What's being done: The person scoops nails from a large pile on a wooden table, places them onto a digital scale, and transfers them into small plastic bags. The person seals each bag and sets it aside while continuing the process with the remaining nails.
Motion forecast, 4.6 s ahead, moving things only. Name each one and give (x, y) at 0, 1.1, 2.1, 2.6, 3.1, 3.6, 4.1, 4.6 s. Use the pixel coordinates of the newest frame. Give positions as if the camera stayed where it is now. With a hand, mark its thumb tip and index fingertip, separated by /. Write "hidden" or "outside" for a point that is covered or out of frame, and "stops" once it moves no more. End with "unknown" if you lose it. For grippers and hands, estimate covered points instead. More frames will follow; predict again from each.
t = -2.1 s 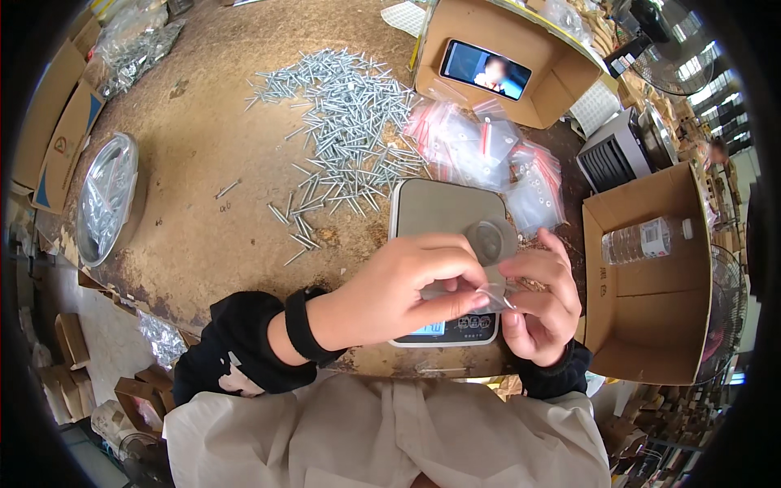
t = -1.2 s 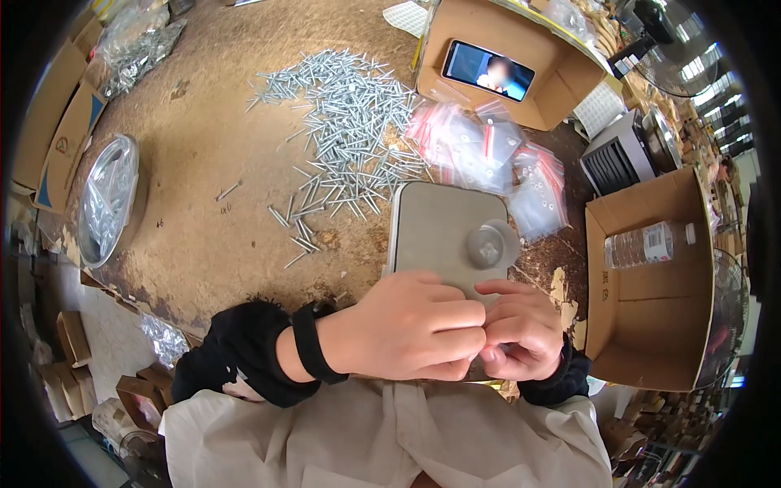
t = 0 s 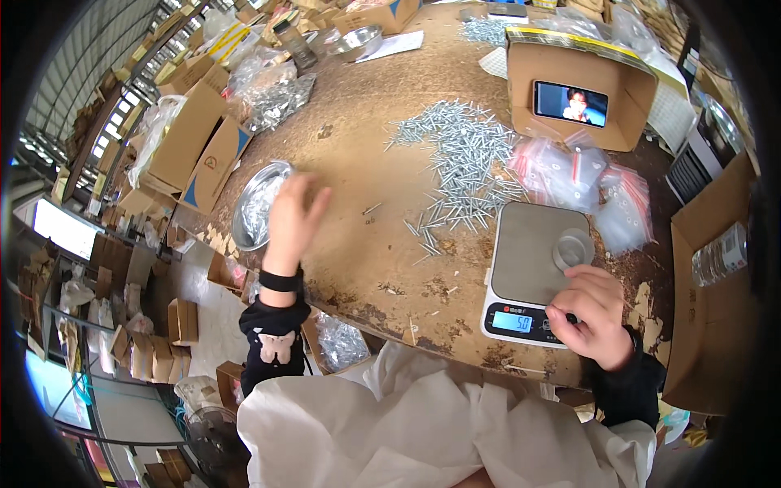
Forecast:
small translucent plastic cup: (572, 250) (572, 250) (553, 285) (541, 275) stops
handful of silver nails: hidden (459, 189) (547, 282) (541, 276) stops
left hand: (330, 195)/(320, 180) (460, 195)/(459, 178) (532, 293)/(548, 278) (506, 250)/(530, 250) (522, 281)/(535, 272) (507, 241)/(513, 226) (453, 221)/(446, 208) (449, 203)/(446, 199)
right hand: (550, 305)/(562, 306) (548, 302)/(558, 301) (537, 304)/(547, 228) (558, 292)/(586, 199) (620, 244)/(629, 229) (618, 246)/(626, 236) (634, 212)/(642, 223) (630, 214)/(637, 224)

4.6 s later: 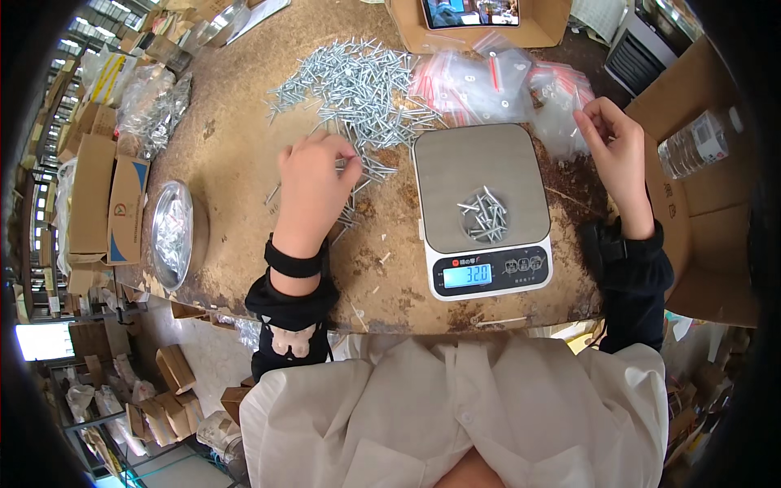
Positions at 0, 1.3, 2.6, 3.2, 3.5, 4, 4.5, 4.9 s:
small translucent plastic cup: (483, 217) (483, 217) (483, 217) (489, 211) (517, 257) (532, 264) (547, 257) (564, 213)
small clear zip bag: (563, 124) (507, 309) (480, 305) (431, 199) (487, 254) (502, 267) (504, 261) (491, 247)
handful of silver nails: (484, 216) (484, 216) (484, 216) (485, 209) (500, 249) (511, 261) (505, 266) (490, 248)
left hand: (352, 158)/(346, 155) (498, 285)/(476, 267) (508, 351)/(543, 272) (433, 194)/(426, 183) (502, 268)/(496, 233) (526, 308)/(539, 250) (523, 304)/(538, 247) (525, 283)/(522, 250)
right hand: (577, 114)/(589, 124) (577, 316)/(550, 247) (511, 338)/(519, 318) (493, 243)/(479, 149) (496, 296)/(512, 174) (525, 320)/(510, 195) (565, 302)/(511, 192) (600, 234)/(535, 162)

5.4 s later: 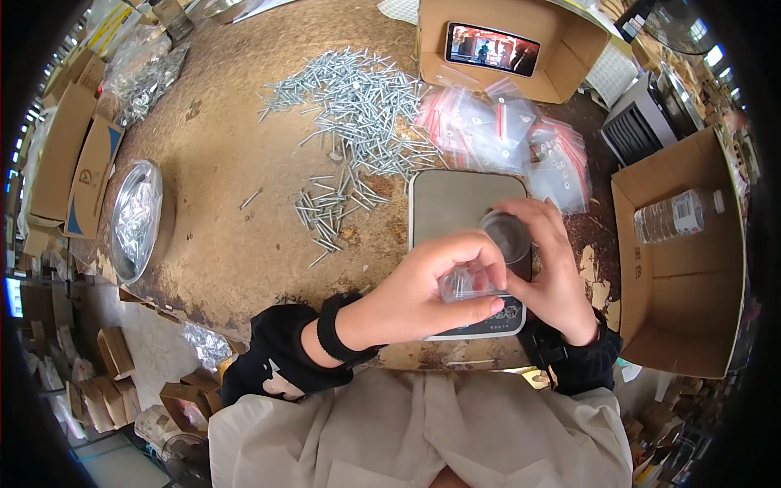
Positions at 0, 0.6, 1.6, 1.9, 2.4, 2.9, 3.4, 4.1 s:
small clear zip bag: (466, 284) (488, 316) (504, 339) (488, 309) (90, 265) (140, 204) hidden hidden
left hand: (496, 309)/(494, 289) (516, 366)/(544, 252) (496, 332)/(496, 330) (449, 297)/(448, 289) (113, 226)/(116, 227) (161, 213)/(147, 203) (377, 167)/(371, 117) (341, 135)/(336, 120)
right hand: (501, 271)/(509, 203) (489, 327)/(502, 326) (502, 335)/(508, 326) (518, 326)/(531, 320) (507, 314)/(523, 308) (511, 284)/(523, 280) (515, 268)/(525, 245) (512, 266)/(525, 231)

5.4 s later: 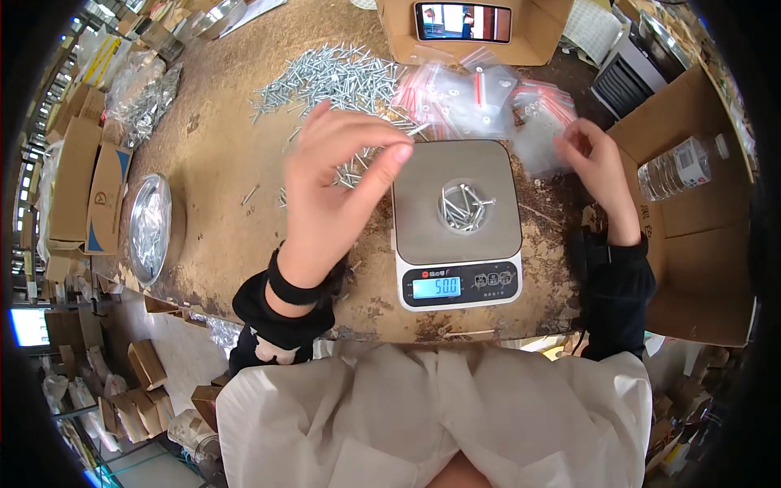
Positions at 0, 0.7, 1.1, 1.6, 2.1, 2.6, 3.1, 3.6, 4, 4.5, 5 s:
small translucent plastic cup: (463, 207) (463, 207) (463, 207) (463, 207) (463, 207) (463, 207) (463, 207) (463, 207) (463, 207) (482, 218) (495, 266)
small clear zip bag: (541, 144) (537, 147) (531, 150) (543, 142) (563, 303) (516, 318) (487, 316) (459, 322) (386, 211) (438, 239) (473, 281)
handful of silver nails: (464, 209) (464, 209) (464, 209) (464, 209) (464, 209) (464, 209) (464, 209) (464, 209) (464, 209) (479, 218) (467, 231)
left hand: (404, 151)/(400, 149) (380, 146)/(371, 129) (463, 237)/(453, 229) (405, 169)/(389, 163) (495, 291)/(485, 277) (487, 312)/(466, 296) (494, 295)/(478, 304) (478, 366)/(530, 263) (432, 213)/(412, 186) (443, 236)/(445, 206) (509, 312)/(519, 251)
right hand: (559, 144)/(568, 146) (550, 157)/(555, 156) (544, 161)/(550, 159) (562, 137)/(566, 139) (547, 287)/(549, 278) (560, 294)/(550, 251) (492, 295)/(499, 289) (491, 335)/(496, 328) (497, 240)/(493, 129) (482, 255)/(480, 162) (474, 309)/(470, 196)

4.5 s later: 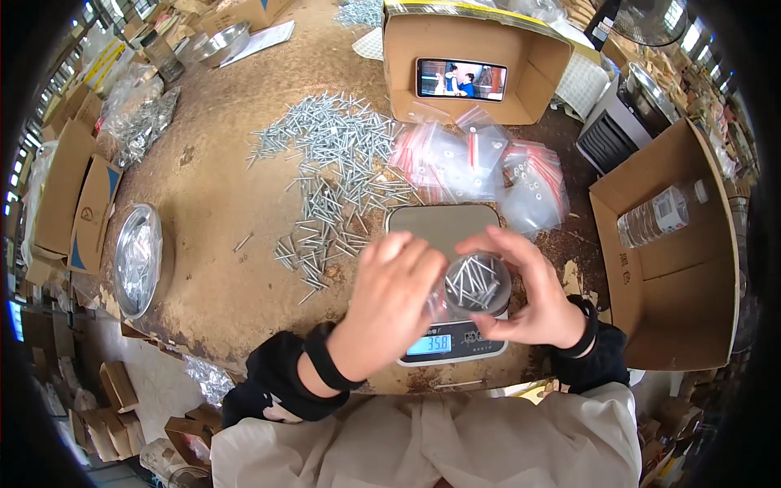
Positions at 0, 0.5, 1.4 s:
small translucent plastic cup: (477, 284) (490, 331) (488, 252)
small clear zip bag: (433, 301) (467, 342) (443, 315)
handful of silver nails: (472, 283) (461, 294) (441, 314)
left hand: (436, 296)/(440, 271) (498, 366)/(508, 310) (477, 334)/(455, 314)
right hand: (473, 315)/(478, 234) (468, 366)/(468, 266) (489, 281)/(496, 208)

